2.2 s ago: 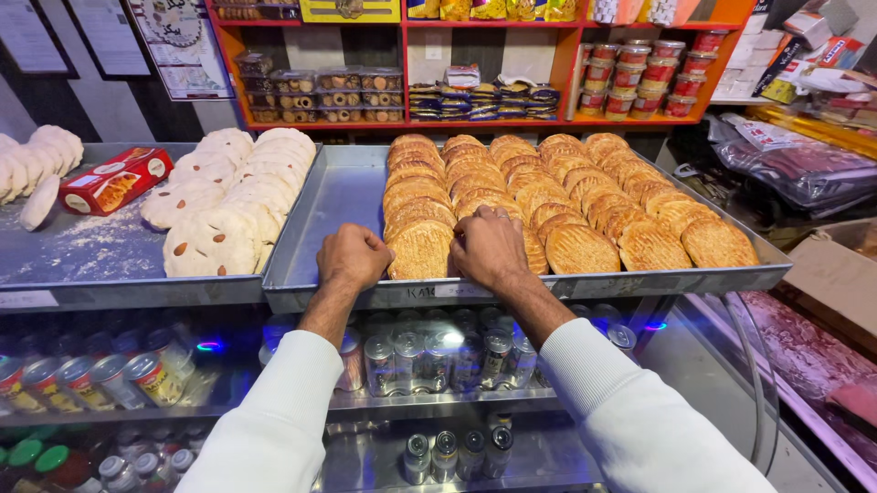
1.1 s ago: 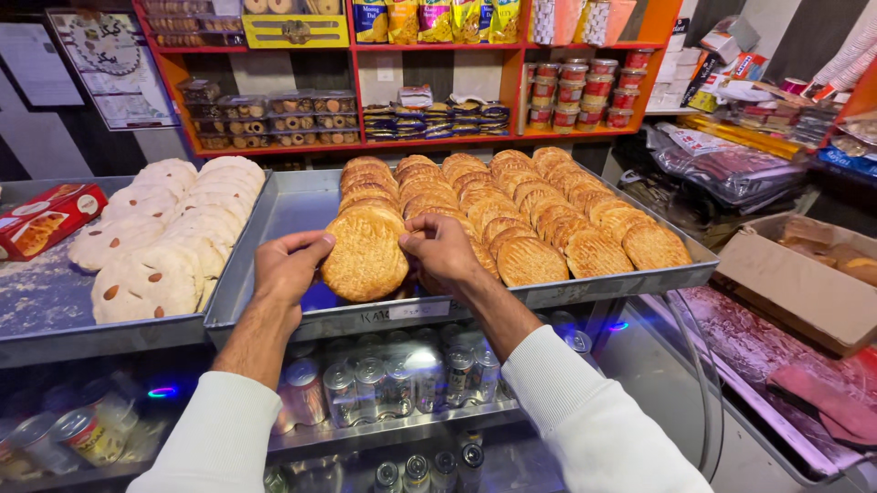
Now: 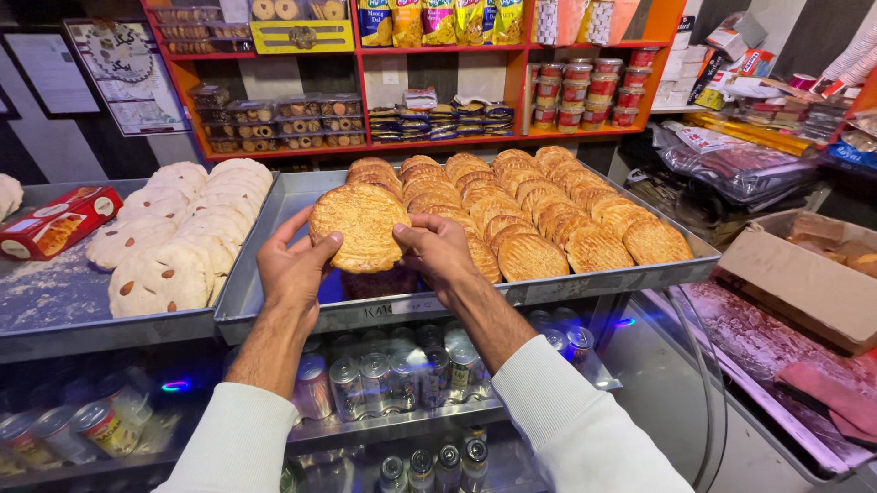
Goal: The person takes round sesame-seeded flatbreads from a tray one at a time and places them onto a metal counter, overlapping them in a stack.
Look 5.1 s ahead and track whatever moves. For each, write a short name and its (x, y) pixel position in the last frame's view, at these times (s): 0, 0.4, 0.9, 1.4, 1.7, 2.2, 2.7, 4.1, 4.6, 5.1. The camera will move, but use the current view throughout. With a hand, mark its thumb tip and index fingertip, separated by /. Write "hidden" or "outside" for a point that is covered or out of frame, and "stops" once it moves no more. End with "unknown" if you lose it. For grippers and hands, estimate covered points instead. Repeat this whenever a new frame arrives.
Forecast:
round golden sesame flatbread: (359, 229) (372, 229) (403, 257) (450, 316) (487, 364) (539, 464) outside hidden hidden hidden
left hand: (344, 234)/(314, 208) (354, 234)/(321, 204) (388, 275)/(341, 229) (426, 322)/(381, 274) (456, 352)/(422, 304) (511, 475)/(480, 383) outside/(677, 469) unknown
right hand: (395, 227)/(402, 221) (409, 221)/(416, 210) (453, 251)/(459, 231) (512, 319)/(517, 285) (534, 363)/(544, 314) (599, 484)/(624, 423) outside unknown

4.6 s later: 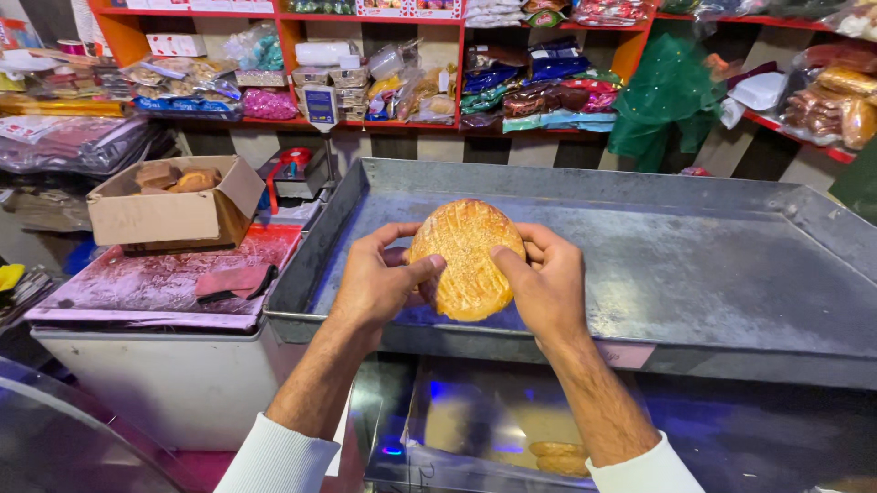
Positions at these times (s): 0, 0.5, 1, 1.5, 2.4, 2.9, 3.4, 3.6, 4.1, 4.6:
round golden sesame flatbread: (466, 260) (433, 189) (431, 196) (411, 197) (399, 186) (403, 186) (403, 189) stops
left hand: (440, 260)/(429, 229) (415, 184)/(403, 164) (419, 213)/(400, 182) (414, 233)/(400, 231) (398, 231)/(383, 222) (407, 232)/(386, 216) (408, 223)/(391, 209) (400, 213)/(385, 210) (363, 204)/(359, 213) (361, 209)/(362, 219)
right hand: (494, 248)/(493, 230) (456, 182)/(464, 170) (454, 204)/(464, 191) (430, 207)/(441, 197) (418, 197)/(428, 186) (420, 197)/(431, 192) (416, 200)/(428, 196) (416, 200)/(428, 196) (416, 203)/(428, 200) (417, 209)/(425, 204)

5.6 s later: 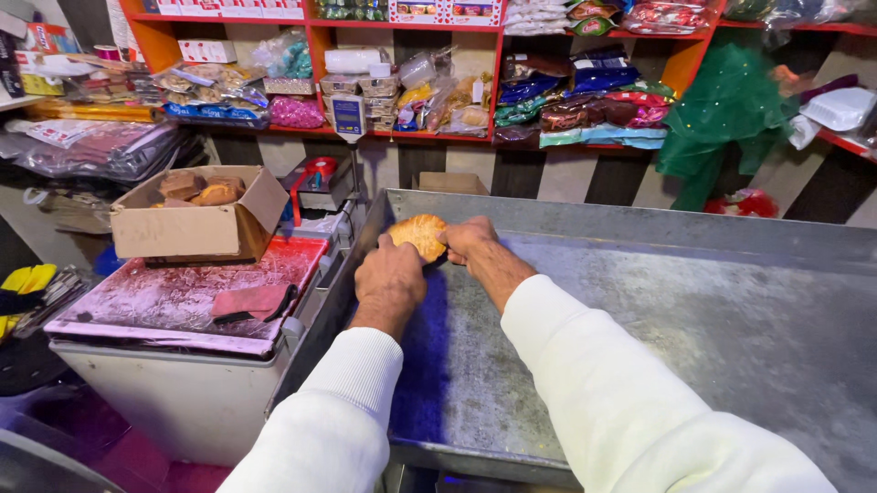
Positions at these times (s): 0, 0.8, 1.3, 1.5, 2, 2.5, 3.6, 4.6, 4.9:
round golden sesame flatbread: (417, 241) (418, 213) (419, 211) (417, 209) (416, 209) (414, 215) (412, 220) (399, 222) (399, 222)
left hand: (421, 269)/(404, 267) (425, 271)/(423, 257) (435, 284)/(424, 264) (444, 286)/(429, 256) (445, 277)/(428, 261) (441, 273)/(420, 257) (437, 252)/(417, 246) (454, 246)/(453, 251) (437, 291)/(437, 299)
right hand: (438, 234)/(449, 237) (448, 229)/(457, 219) (443, 213)/(448, 201) (443, 206)/(443, 192) (440, 228)/(458, 206) (437, 235)/(458, 219) (450, 213)/(470, 211) (469, 212)/(467, 223) (480, 262)/(475, 276)

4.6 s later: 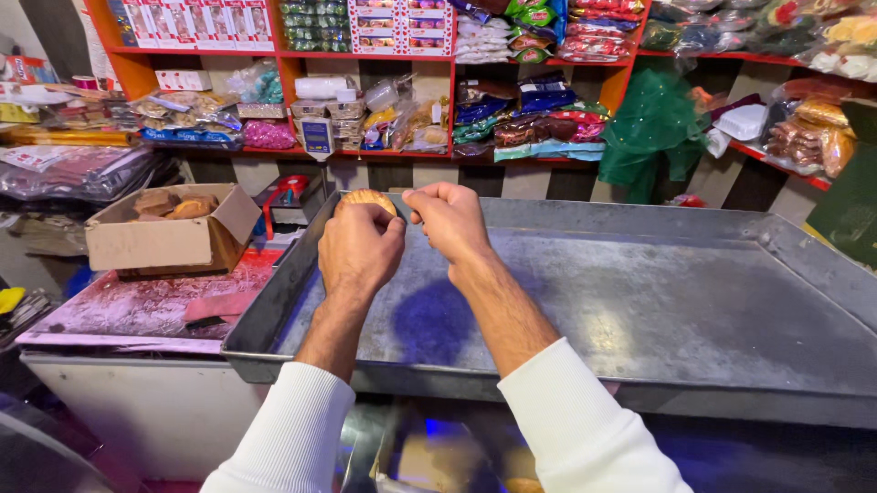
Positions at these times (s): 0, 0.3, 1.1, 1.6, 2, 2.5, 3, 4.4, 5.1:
left hand: (397, 224)/(398, 230) (379, 252)/(382, 260) (81, 366)/(63, 433) outside unknown
right hand: (407, 197)/(407, 206) (406, 225)/(405, 236) (189, 366)/(214, 399) outside outside unknown

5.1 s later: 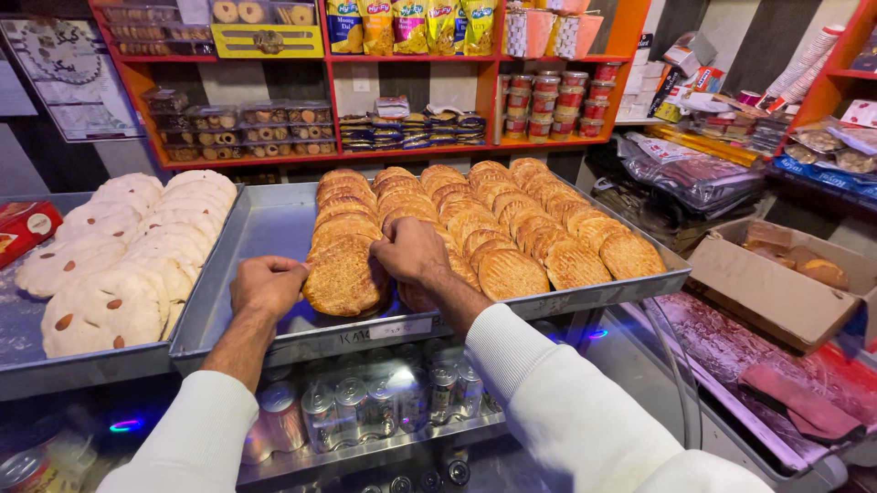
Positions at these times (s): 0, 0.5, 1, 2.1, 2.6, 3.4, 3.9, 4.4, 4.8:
round browned sesame flatbread: (344, 277) (334, 242) (331, 230) (336, 234) (339, 247) (378, 285) (406, 295) (414, 320) (427, 381)
left hand: (307, 272)/(304, 269) (312, 237)/(296, 225) (323, 242)/(298, 230) (316, 239)/(287, 222) (316, 258)/(284, 237) (344, 289)/(312, 255) (375, 316)/(332, 270) (383, 335)/(344, 283) (407, 388)/(362, 319)
right hand: (377, 244)/(383, 253) (359, 227)/(367, 224) (364, 224)/(371, 222) (363, 230)/(378, 224) (371, 247)/(379, 238) (412, 272)/(413, 252) (433, 292)/(437, 252) (448, 318)/(458, 273) (475, 377)/(496, 327)

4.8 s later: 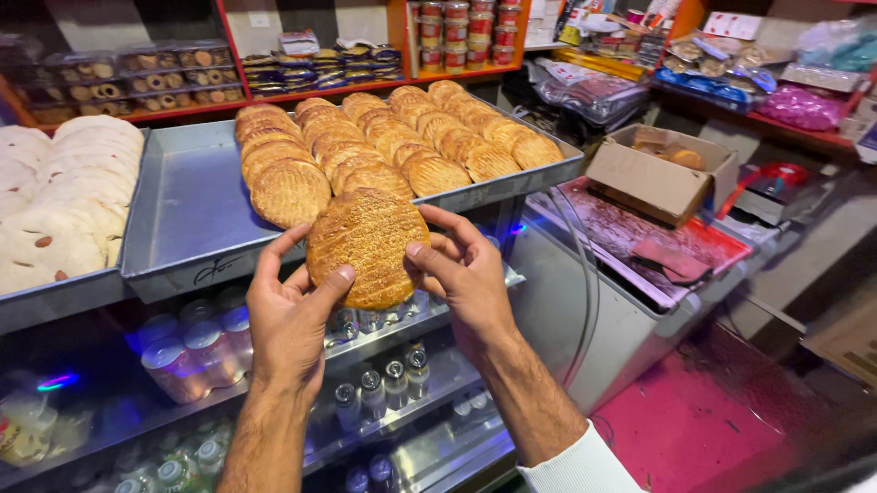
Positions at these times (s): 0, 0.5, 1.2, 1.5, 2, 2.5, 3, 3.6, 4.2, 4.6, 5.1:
round browned sesame flatbread: (367, 249) (449, 299) outside outside outside outside outside outside outside outside outside
left hand: (353, 269)/(303, 222) (419, 296)/(397, 249) outside/(863, 264) outside outside outside outside outside outside outside outside
right hand: (408, 248)/(422, 212) (491, 295)/(514, 253) outside outside outside outside outside outside outside outside outside

